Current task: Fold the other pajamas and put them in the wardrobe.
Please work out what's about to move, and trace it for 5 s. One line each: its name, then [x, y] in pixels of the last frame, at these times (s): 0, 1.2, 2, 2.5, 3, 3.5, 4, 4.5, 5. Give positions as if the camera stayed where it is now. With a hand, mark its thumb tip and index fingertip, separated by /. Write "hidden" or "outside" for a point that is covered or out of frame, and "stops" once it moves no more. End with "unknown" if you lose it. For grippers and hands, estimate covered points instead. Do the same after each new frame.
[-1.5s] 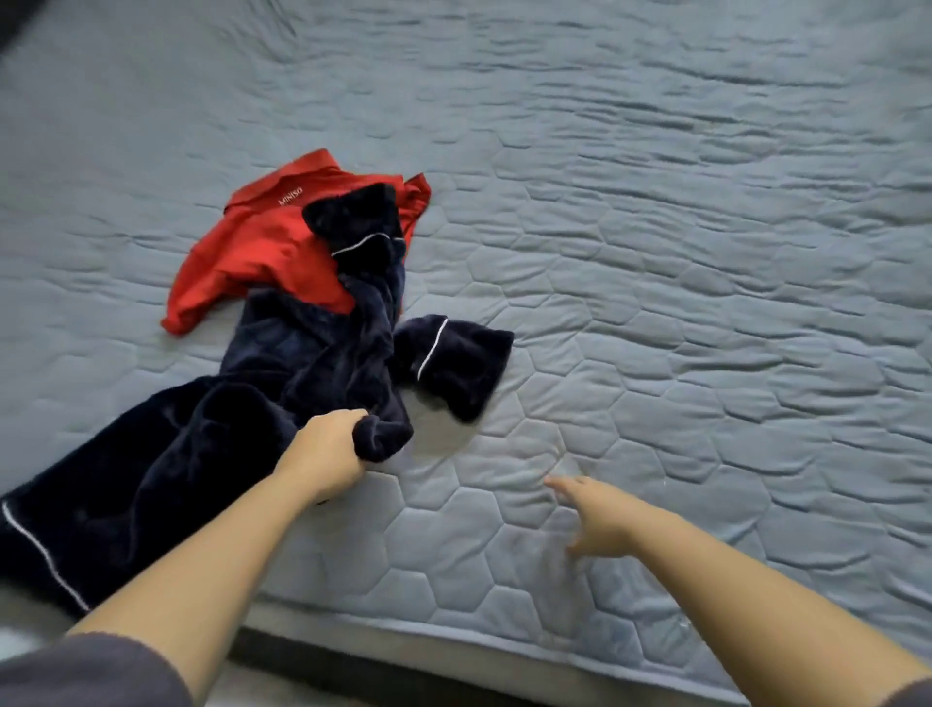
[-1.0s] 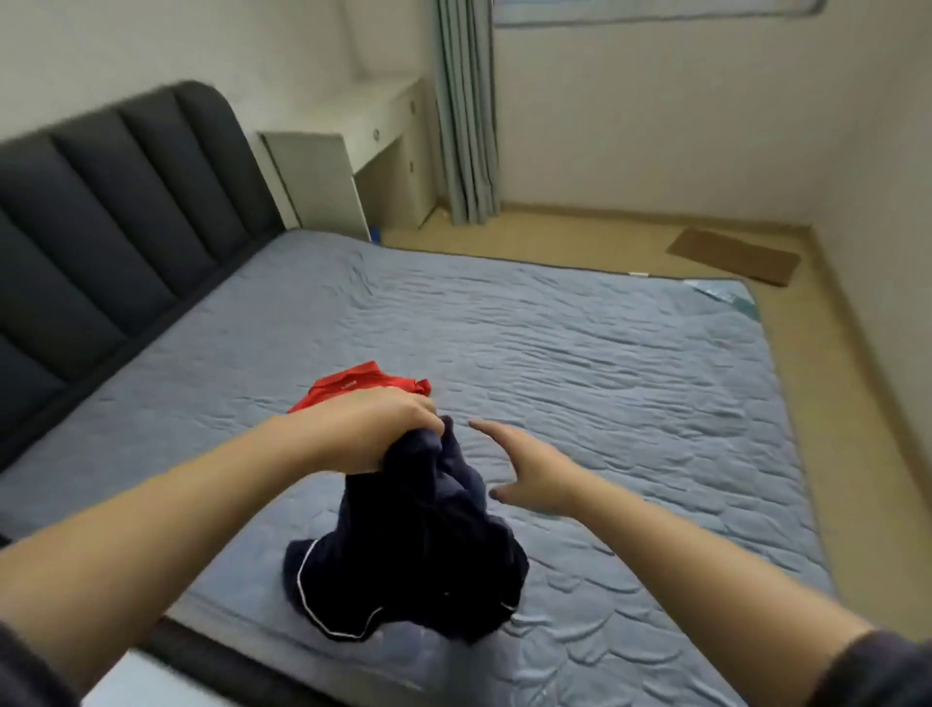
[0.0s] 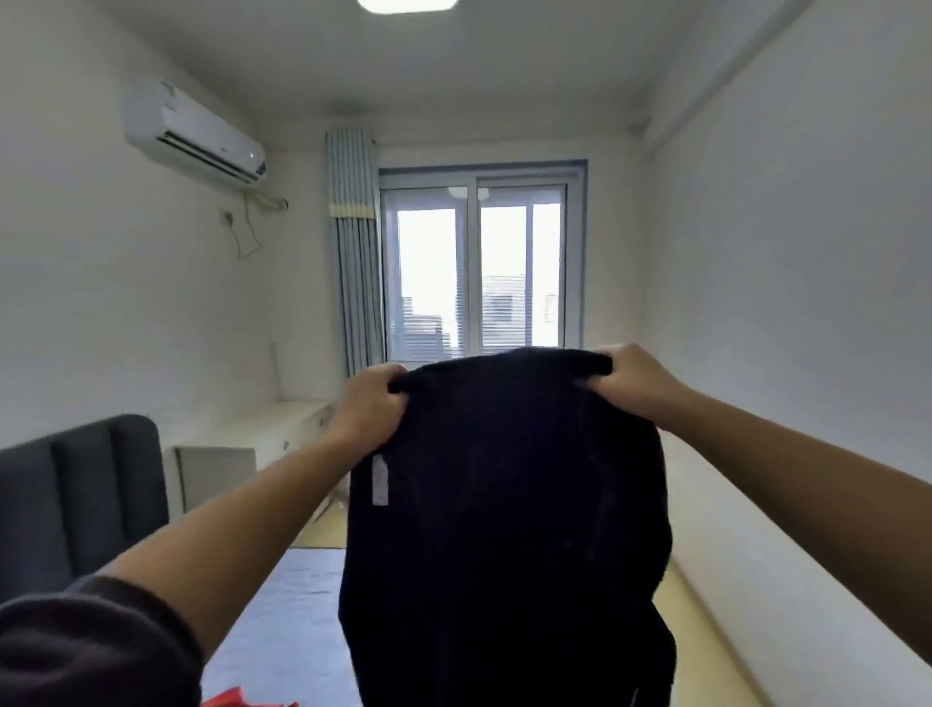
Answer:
navy velvet pajama top: [507, 539] [399, 584] [415, 573] [439, 567] [454, 594] [438, 555] [434, 686] [453, 634] [465, 640]
left hand: [400, 391]/[419, 389] [315, 451]/[317, 445] [330, 483]/[299, 454] [343, 458]/[348, 454] [317, 496]/[339, 503] [336, 377]/[348, 365] [316, 499]/[326, 490] [335, 434]/[327, 433] [430, 517]/[414, 487]
right hand: [575, 376]/[572, 377] [538, 402]/[488, 396] [574, 428]/[567, 435] [595, 454]/[587, 462] [566, 483]/[551, 484] [583, 376]/[574, 369] [604, 464]/[579, 442] [597, 425]/[601, 431] [528, 512]/[529, 469]

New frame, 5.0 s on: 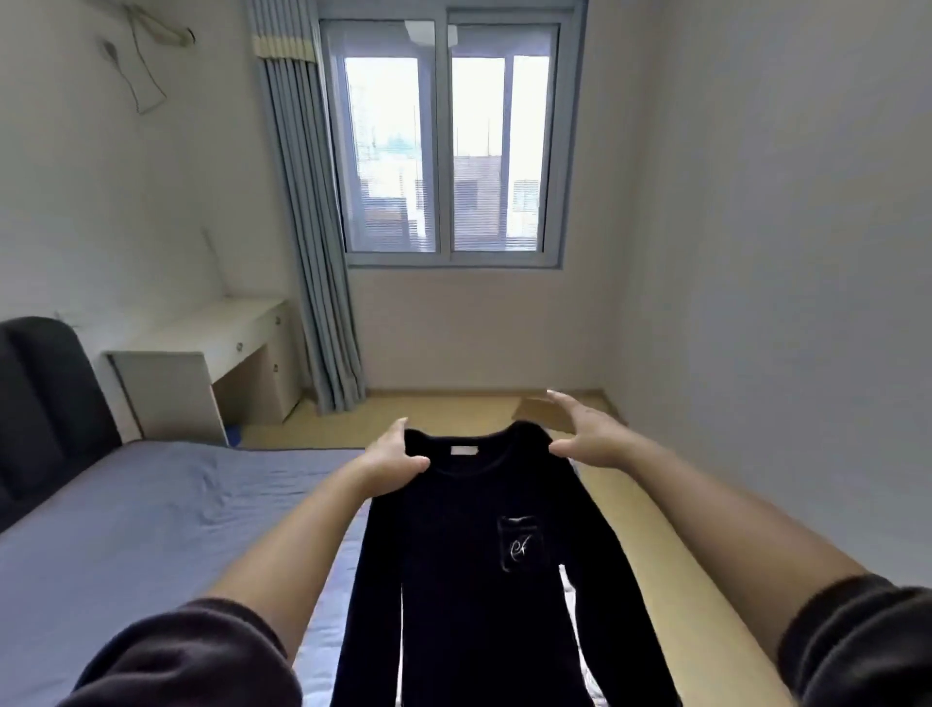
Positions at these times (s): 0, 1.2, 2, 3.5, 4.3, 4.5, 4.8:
navy velvet pajama top: [481, 598] outside outside outside outside outside outside
left hand: [427, 455]/[402, 415] outside outside outside outside outside outside/[110, 706]
right hand: [553, 446]/[549, 390] outside outside outside outside outside outside

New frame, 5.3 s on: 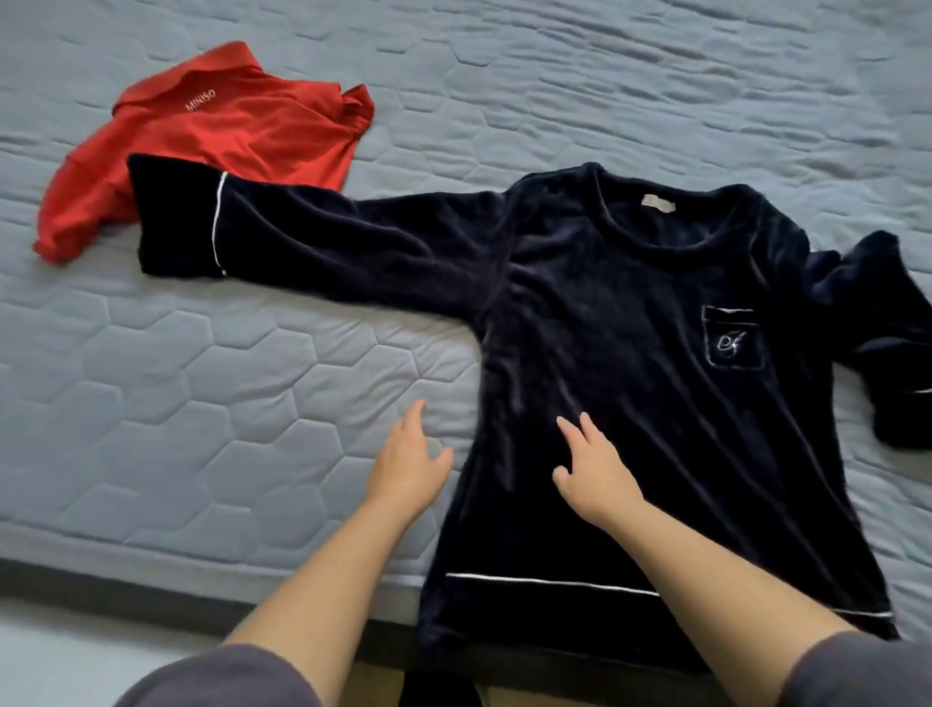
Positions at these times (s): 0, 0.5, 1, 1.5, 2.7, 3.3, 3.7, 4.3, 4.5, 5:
navy velvet pajama top: [655, 401] [715, 445] [718, 449] [769, 452] [789, 339] [849, 298] [881, 282] [889, 281] outside [876, 324]
left hand: [450, 448]/[422, 404] [477, 651]/[440, 626] [720, 692]/[680, 630] outside/[885, 574] [856, 263]/[833, 223] [876, 276]/[824, 264] [927, 263]/[865, 255] outside outside outside
right hand: [564, 464]/[563, 412] [782, 682]/[743, 607] [885, 681]/[856, 630] outside outside outside outside outside outside outside

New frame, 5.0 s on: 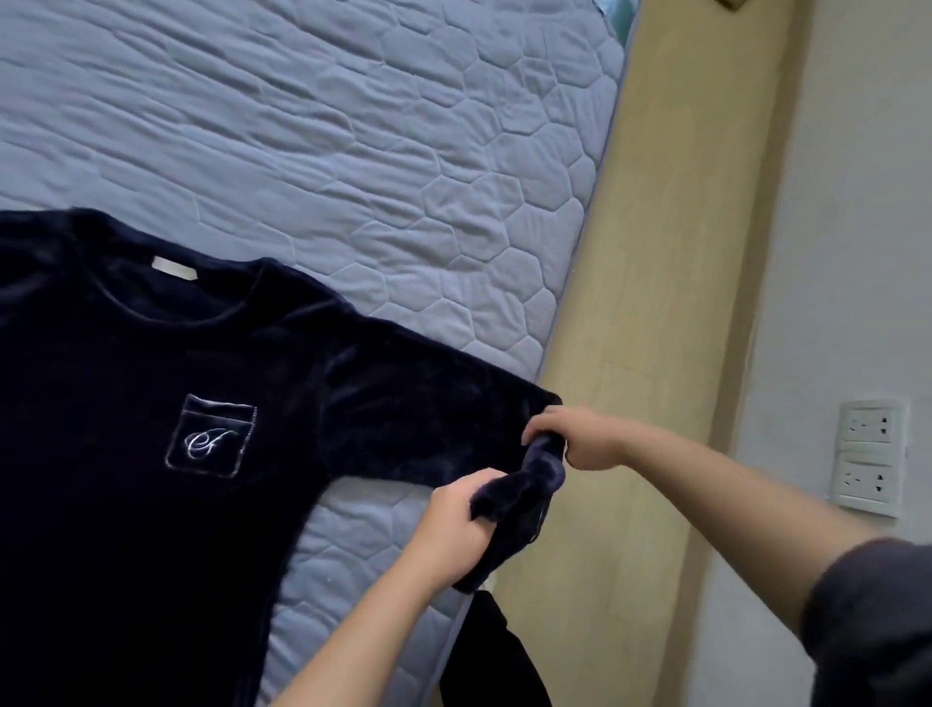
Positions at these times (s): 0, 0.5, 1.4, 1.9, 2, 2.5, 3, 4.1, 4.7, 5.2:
navy velvet pajama top: [124, 488] outside [32, 548] [64, 514] [76, 511] [90, 492] [90, 492] [90, 492] [90, 492] [49, 448]
left hand: [498, 505]/[527, 488] [196, 544]/[203, 523] [234, 522]/[237, 507] [300, 459]/[323, 484] [302, 459]/[322, 483] [104, 521]/[86, 484] outside outside outside outside
right hand: [569, 444]/[527, 443] [462, 441]/[444, 422] [265, 348]/[255, 308] [295, 317]/[313, 316] [305, 314]/[323, 308] [194, 428]/[184, 379] [176, 469]/[177, 422] outside outside outside

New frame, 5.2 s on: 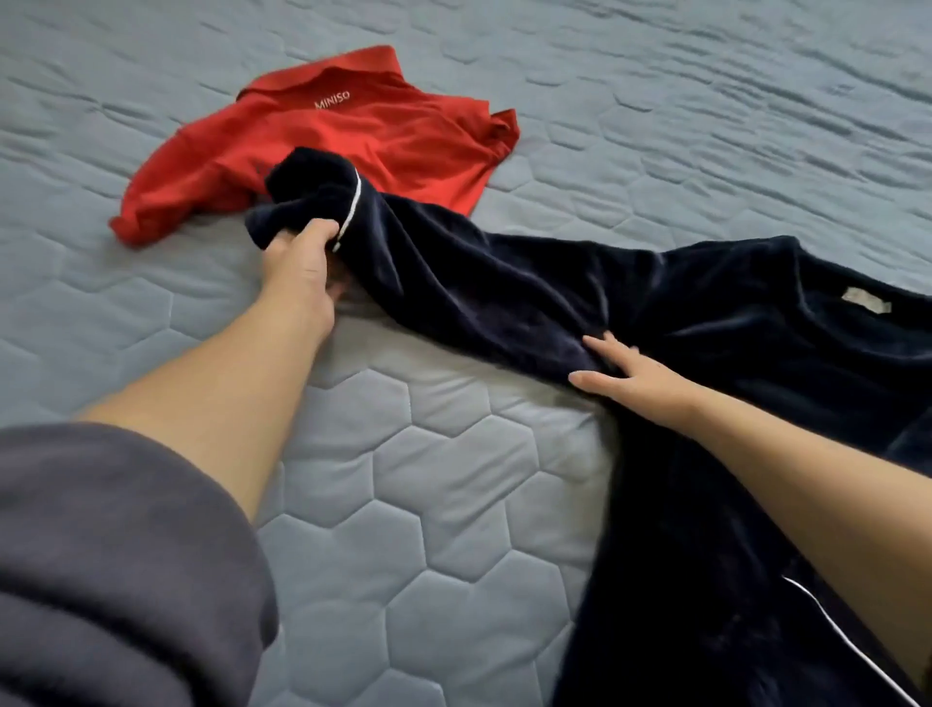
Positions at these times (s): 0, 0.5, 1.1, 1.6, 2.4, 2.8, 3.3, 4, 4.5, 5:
navy velvet pajama top: [786, 496] [829, 565] [818, 578] [802, 549] [780, 536] [803, 543] [803, 543] [800, 544] [864, 619] outside
left hand: [342, 219]/[331, 213] outside [704, 472]/[678, 456] [665, 410]/[692, 408] [629, 398]/[644, 387] [643, 438]/[650, 426] [659, 469]/[653, 406] outside outside outside
right hand: [569, 371]/[582, 332] outside outside/[913, 491] [749, 334]/[771, 299] [696, 284]/[721, 257] [701, 384]/[711, 334] [853, 533]/[836, 472] outside outside outside

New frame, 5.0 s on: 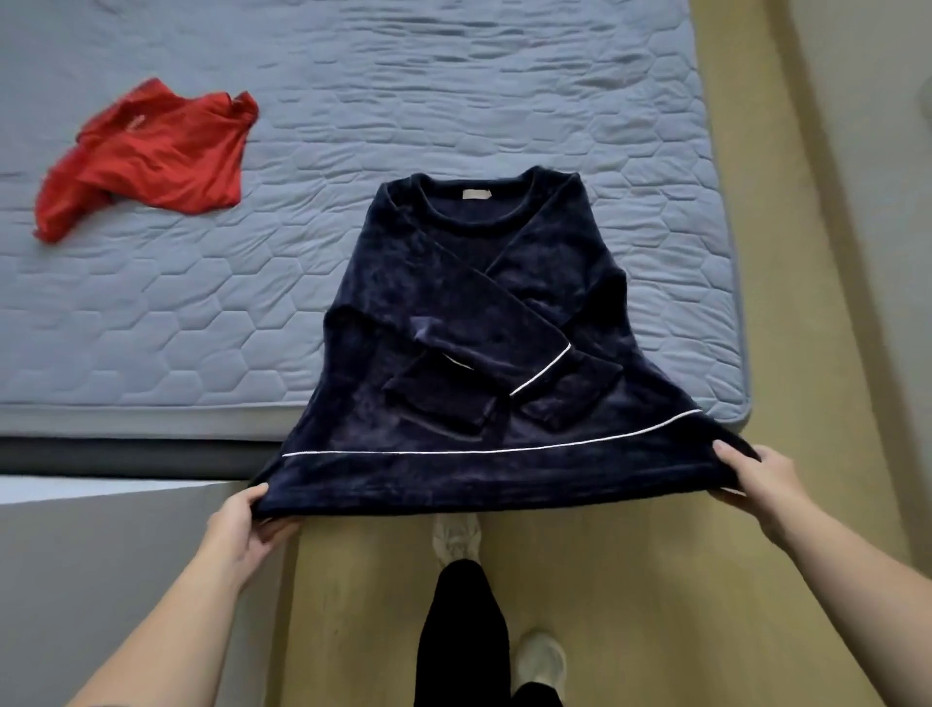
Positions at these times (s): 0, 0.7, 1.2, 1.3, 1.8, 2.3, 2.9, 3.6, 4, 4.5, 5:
navy velvet pajama top: [481, 350] [467, 224] [471, 248] [472, 247] [480, 315] [477, 332] [477, 332] [477, 332] [477, 332] [477, 332] [463, 345]
left hand: [269, 489]/[277, 483] [394, 216]/[370, 187] [400, 314]/[422, 281] [387, 321]/[412, 290] [440, 291]/[438, 281] [415, 291]/[409, 265] [424, 306]/[404, 276] [441, 372]/[434, 338] [395, 385]/[367, 371] [451, 389]/[434, 418] [468, 359]/[469, 378]
right hand: [714, 446]/[716, 450] [561, 237]/[582, 203] [556, 289]/[533, 254] [561, 294]/[535, 261] [511, 308]/[508, 284] [528, 296]/[529, 272] [522, 301]/[535, 276] [521, 363]/[520, 331] [572, 358]/[583, 330] [550, 292]/[559, 260] [447, 281]/[466, 274]

